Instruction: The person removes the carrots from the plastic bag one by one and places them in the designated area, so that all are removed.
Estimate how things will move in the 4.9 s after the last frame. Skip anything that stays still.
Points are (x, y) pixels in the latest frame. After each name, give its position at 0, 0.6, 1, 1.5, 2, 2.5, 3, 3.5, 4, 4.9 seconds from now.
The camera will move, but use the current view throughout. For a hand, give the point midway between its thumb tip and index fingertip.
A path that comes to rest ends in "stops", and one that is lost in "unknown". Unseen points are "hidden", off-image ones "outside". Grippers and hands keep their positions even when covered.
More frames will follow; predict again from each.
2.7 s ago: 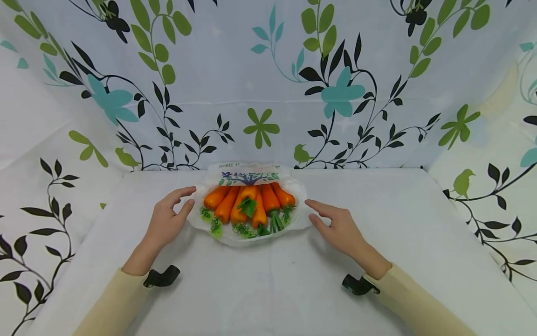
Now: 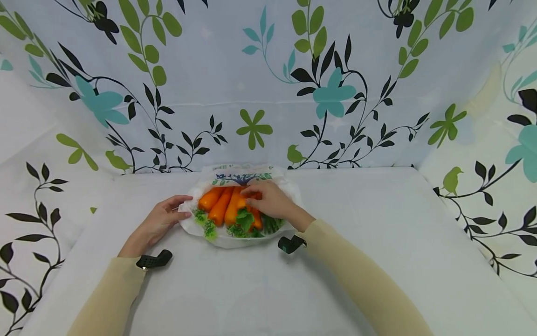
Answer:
carrot with broad green leaves: (241, 199) (242, 199) (242, 199) (240, 198) (241, 199) (246, 199) (261, 196) (290, 186) (311, 184) (327, 193)
right hand: (240, 198) (237, 205) (237, 207) (239, 207) (243, 206) (249, 207) (265, 204) (293, 194) (315, 191) (329, 200)

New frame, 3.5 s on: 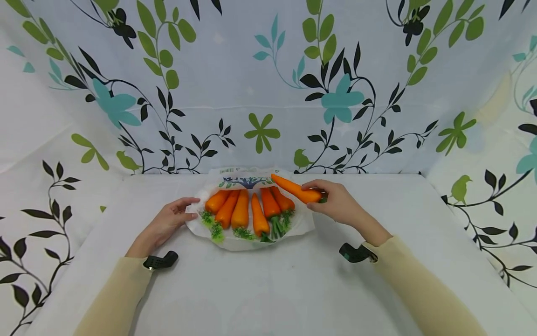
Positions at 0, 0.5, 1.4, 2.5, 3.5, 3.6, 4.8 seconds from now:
carrot with broad green leaves: (297, 189) (318, 188) (334, 198) (333, 206) (328, 204) stops
right hand: (300, 198) (321, 196) (335, 205) (332, 211) (333, 208) (334, 206) (300, 205)

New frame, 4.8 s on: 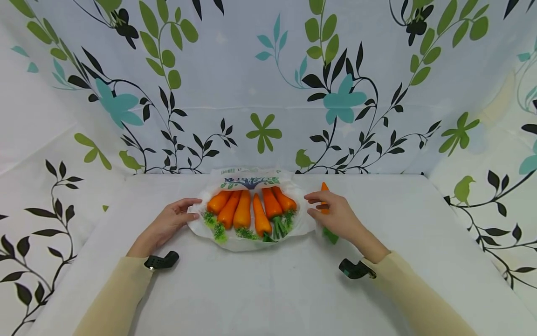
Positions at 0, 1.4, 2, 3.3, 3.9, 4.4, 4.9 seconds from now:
right hand: (302, 205) (267, 208) (265, 213) (261, 213) (262, 209) (264, 208) (269, 209)

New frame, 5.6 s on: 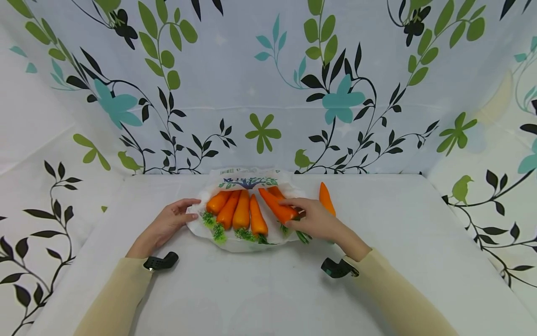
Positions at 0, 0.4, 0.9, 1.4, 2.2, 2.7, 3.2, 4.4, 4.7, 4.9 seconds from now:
carrot with green stalks: (278, 207) (283, 207) (293, 211) (307, 212) (329, 207) (341, 202) stops
right hand: (278, 213) (284, 216) (295, 219) (309, 221) (331, 215) (340, 208) (343, 210) (339, 211) stops

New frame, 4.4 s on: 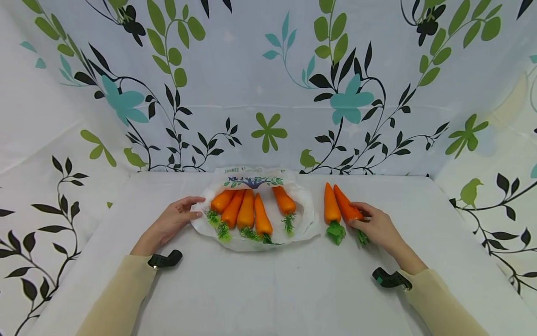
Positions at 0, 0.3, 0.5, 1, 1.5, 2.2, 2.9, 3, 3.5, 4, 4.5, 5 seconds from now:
right hand: (344, 212) (343, 211) (343, 211) (346, 209) (348, 207) (342, 207) (320, 206) (317, 206) (301, 203) (289, 200) (279, 203) (275, 212)

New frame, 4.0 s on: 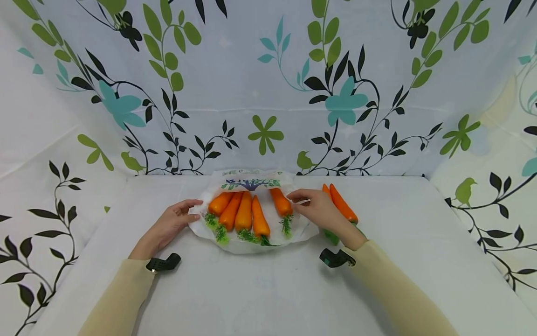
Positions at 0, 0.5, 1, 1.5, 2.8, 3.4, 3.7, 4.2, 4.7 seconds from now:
carrot with feathery leaves: (281, 203) (280, 203) (279, 207) (275, 209) (273, 209) (281, 208) (286, 208) (298, 208) (310, 211)
right hand: (286, 202) (276, 205) (272, 213) (270, 218) (270, 216) (278, 212) (284, 213) (297, 214) (312, 217)

